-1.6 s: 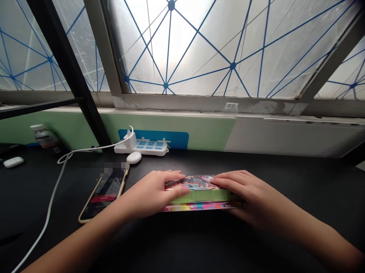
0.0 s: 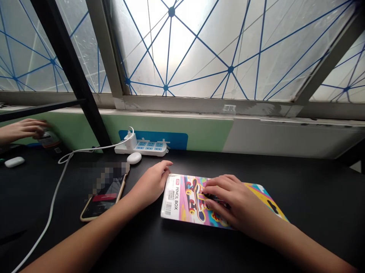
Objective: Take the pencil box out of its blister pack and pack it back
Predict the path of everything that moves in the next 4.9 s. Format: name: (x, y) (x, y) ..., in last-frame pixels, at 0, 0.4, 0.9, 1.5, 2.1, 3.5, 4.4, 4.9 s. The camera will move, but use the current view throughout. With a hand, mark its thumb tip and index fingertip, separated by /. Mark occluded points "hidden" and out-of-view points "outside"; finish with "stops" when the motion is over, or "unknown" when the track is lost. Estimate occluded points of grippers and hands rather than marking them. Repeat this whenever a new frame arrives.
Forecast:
green cartoon pencil box: hidden hidden (151, 182) (165, 183) (180, 184) (176, 171) (186, 173) (189, 174)
colorful printed backing card: (220, 203) (220, 203) (200, 191) (217, 190) (241, 191) (230, 252) (194, 213) (196, 213)
clear plastic blister tray: hidden hidden (143, 185) (137, 179) (175, 186) (172, 174) (188, 173) (190, 175)
left hand: (169, 171)/(173, 167) (172, 175)/(173, 168) (155, 166)/(153, 162) (178, 180)/(176, 164) (188, 191)/(183, 171) (176, 172)/(175, 166) (177, 190)/(175, 165) (173, 186)/(176, 167)
right hand: (210, 199)/(203, 195) (205, 233)/(194, 191) (209, 217)/(195, 186) (200, 213)/(189, 183) (220, 211)/(212, 187) (179, 253)/(167, 231) (154, 271)/(151, 210) (157, 267)/(153, 209)

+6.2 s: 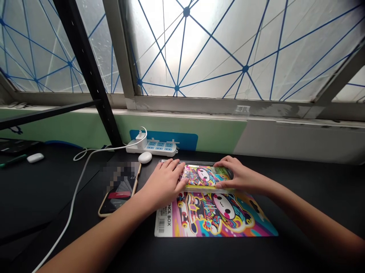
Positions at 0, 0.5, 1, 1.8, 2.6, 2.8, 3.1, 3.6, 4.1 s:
green cartoon pencil box: (197, 177) (199, 175) (205, 164) (214, 231) (218, 231) (214, 224) (218, 227) (214, 221) (210, 224)
left hand: (188, 178)/(185, 165) (184, 175)/(182, 157) (182, 170)/(184, 157) (169, 252)/(170, 210) (169, 251)/(165, 204) (168, 244)/(165, 205) (167, 239)/(169, 208) (169, 233)/(170, 209) (166, 241)/(159, 195)
right hand: (216, 185)/(214, 168) (218, 186)/(219, 167) (223, 173)/(222, 164) (249, 261)/(240, 220) (276, 239)/(253, 212) (270, 261)/(250, 207) (267, 240)/(250, 214) (256, 220)/(257, 235) (231, 223)/(225, 207)

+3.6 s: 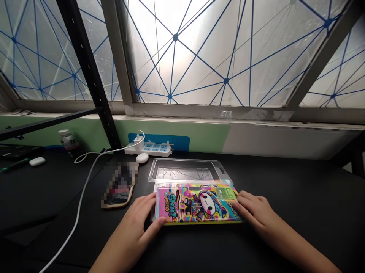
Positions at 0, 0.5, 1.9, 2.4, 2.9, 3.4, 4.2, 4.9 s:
green cartoon pencil box: (199, 206) (195, 207) (195, 207) (199, 207) (199, 209) (191, 157) (188, 169) (187, 171)
colorful printed backing card: (195, 184) (195, 184) (195, 184) (195, 184) (195, 184) (195, 184) (195, 184) (205, 197)
left hand: (162, 215)/(163, 198) (160, 222)/(154, 186) (160, 223)/(158, 193) (149, 217)/(155, 191) (158, 226)/(153, 187) (173, 164)/(164, 147) (171, 176)/(164, 161) (197, 179)/(197, 166)
right hand: (232, 203)/(235, 216) (212, 205)/(208, 194) (244, 267)/(225, 222) (239, 218)/(229, 194) (238, 222)/(232, 192) (218, 170)/(215, 155) (213, 179)/(208, 168) (201, 230)/(188, 207)

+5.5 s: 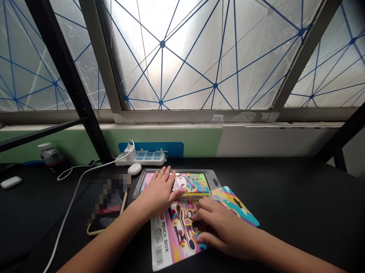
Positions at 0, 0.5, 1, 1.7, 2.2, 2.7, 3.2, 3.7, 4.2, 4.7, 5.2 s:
green cartoon pencil box: (176, 184) (174, 183) (173, 182) (173, 191) (173, 190) (180, 197) (198, 200) (170, 203) (187, 190) (202, 179) (191, 197)
colorful printed backing card: (201, 223) (214, 230) (230, 229) (253, 198) (257, 195) (252, 201) (258, 201) (221, 200) (210, 202) (204, 196) (196, 216)
clear plastic blister tray: (177, 184) (176, 183) (175, 182) (176, 192) (177, 192) (183, 198) (200, 201) (165, 215) (185, 194) (201, 177) (191, 197)
right hand: (195, 242)/(190, 223) (196, 224)/(194, 204) (207, 201)/(215, 200) (216, 181)/(220, 183) (220, 180)/(225, 180) (212, 182)/(218, 183) (234, 191)/(231, 185) (190, 194)/(192, 184) (197, 188)/(197, 180) (218, 189)/(224, 184) (214, 212)/(198, 199)

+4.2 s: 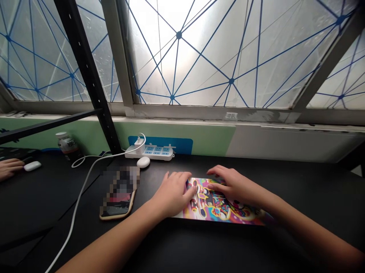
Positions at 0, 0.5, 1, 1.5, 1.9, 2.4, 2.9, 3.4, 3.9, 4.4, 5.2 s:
green cartoon pencil box: (198, 186) (213, 177) (201, 194) (203, 192) (206, 188) (206, 191) hidden hidden hidden (188, 189) (197, 183)
colorful printed backing card: (220, 201) (214, 195) (204, 213) (207, 212) (213, 171) (204, 180) (204, 185) (214, 186) (221, 185) (237, 189) (256, 189)
clear plastic blister tray: (196, 190) (213, 175) (200, 194) (203, 192) (206, 188) (206, 193) (183, 183) (162, 175) (161, 175) (177, 182) (197, 185)
left hand: (195, 185)/(193, 176) (198, 185)/(192, 176) (205, 202)/(197, 176) (200, 208)/(198, 174) (205, 201)/(199, 165) (194, 196)/(194, 184) (204, 202)/(193, 173) (203, 202)/(191, 172) (201, 199)/(191, 171) (207, 204)/(195, 173) (195, 189)/(190, 172)
right hand: (207, 185)/(207, 177) (230, 188)/(236, 184) (224, 211)/(208, 196) (219, 202)/(213, 178) (224, 198)/(223, 168) (222, 196)/(215, 188) (210, 216)/(200, 186) (232, 216)/(217, 187) (207, 222)/(198, 184) (224, 208)/(214, 188) (235, 204)/(224, 183)

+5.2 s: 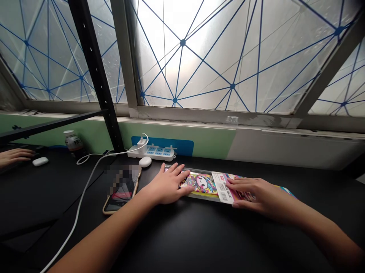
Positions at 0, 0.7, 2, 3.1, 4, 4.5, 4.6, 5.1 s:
green cartoon pencil box: (197, 184) (189, 179) (194, 178) (194, 178) (204, 221) (207, 221) (207, 220) (211, 226)
colorful printed backing card: (255, 192) (266, 182) (201, 216) (194, 194) stops
clear plastic blister tray: (197, 185) (192, 183) (201, 179) (196, 177) stops
left hand: (195, 189)/(191, 172) (183, 180)/(181, 170) (188, 180)/(186, 168) (186, 179)/(185, 168) (168, 225)/(181, 217) (171, 237)/(167, 197) (170, 236)/(165, 195) (175, 241)/(163, 192)
right hand: (233, 206)/(223, 185) (253, 185)/(235, 174) (176, 226)/(174, 223) (204, 180)/(210, 172) (250, 243)/(239, 231) (242, 246)/(231, 215) (242, 243)/(230, 215) (238, 191)/(234, 195)

